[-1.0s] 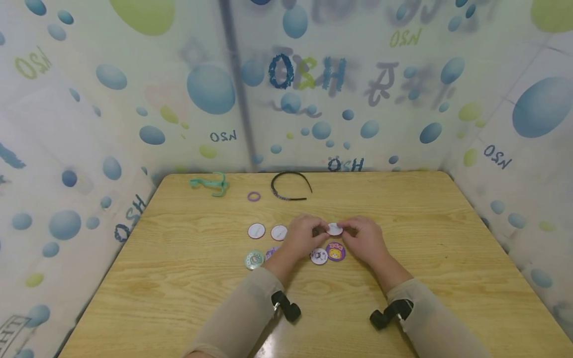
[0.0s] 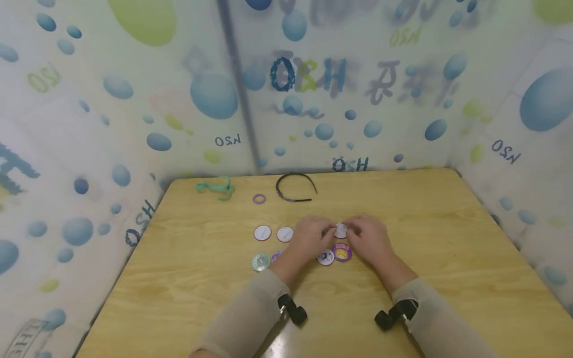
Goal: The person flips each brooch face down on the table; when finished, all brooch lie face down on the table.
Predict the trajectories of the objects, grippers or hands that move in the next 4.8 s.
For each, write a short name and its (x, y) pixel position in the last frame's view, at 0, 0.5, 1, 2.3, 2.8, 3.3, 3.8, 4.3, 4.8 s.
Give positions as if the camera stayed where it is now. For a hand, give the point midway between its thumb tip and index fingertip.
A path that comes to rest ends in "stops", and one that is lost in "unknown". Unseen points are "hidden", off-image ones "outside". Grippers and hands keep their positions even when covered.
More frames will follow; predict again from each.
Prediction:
left hand: (330, 229) (304, 238) (254, 247) (251, 263) stops
right hand: (341, 227) (317, 228) (265, 255) (253, 262) (252, 263) (254, 263) (254, 260) stops

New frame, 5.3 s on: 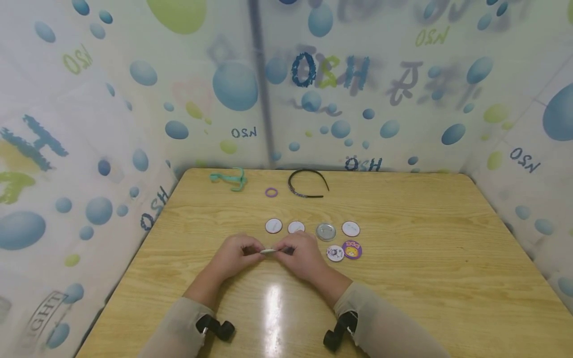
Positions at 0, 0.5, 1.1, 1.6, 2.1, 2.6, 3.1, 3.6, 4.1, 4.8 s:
purple patterned brooch with metal back: (287, 253) (287, 253) (287, 253) (287, 253) (287, 253) (287, 253) (295, 259) stops
left hand: (259, 255) (261, 257) (262, 262) (262, 264) (262, 265) (265, 266) (290, 261) stops
right hand: (266, 253) (269, 256) (266, 266) (267, 267) (266, 267) (273, 259) (294, 259) (295, 254) (294, 257) (292, 259)

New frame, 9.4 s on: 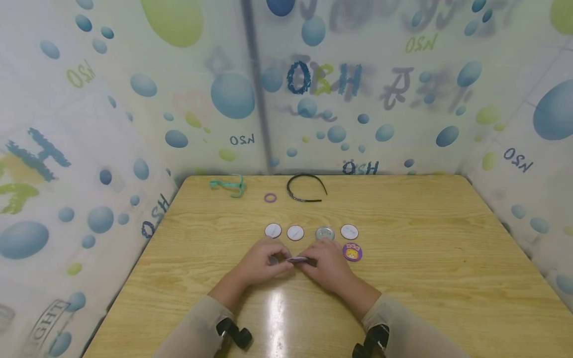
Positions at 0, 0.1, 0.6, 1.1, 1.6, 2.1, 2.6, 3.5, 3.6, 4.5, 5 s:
left hand: (286, 264) (287, 263) (286, 262) (287, 265) (288, 266) (288, 264) (287, 263) (303, 257) (311, 255) (323, 255) (324, 258)
right hand: (291, 263) (292, 263) (291, 263) (291, 267) (288, 270) (289, 268) (289, 265) (329, 259) (331, 258) (327, 259) (326, 261)

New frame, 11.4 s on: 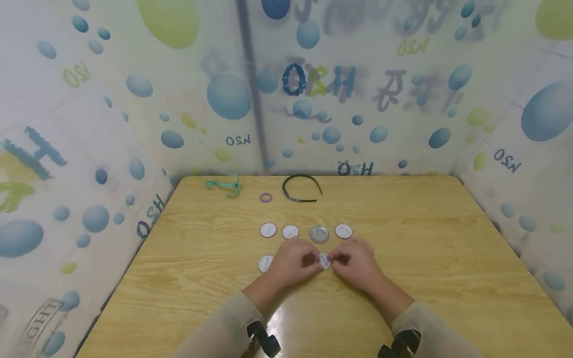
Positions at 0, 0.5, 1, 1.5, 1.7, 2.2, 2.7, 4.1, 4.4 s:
left hand: (316, 264) (315, 263) (328, 255) (336, 253) stops
right hand: (326, 262) (334, 253) (347, 245) (344, 247) (342, 248) (342, 252) stops

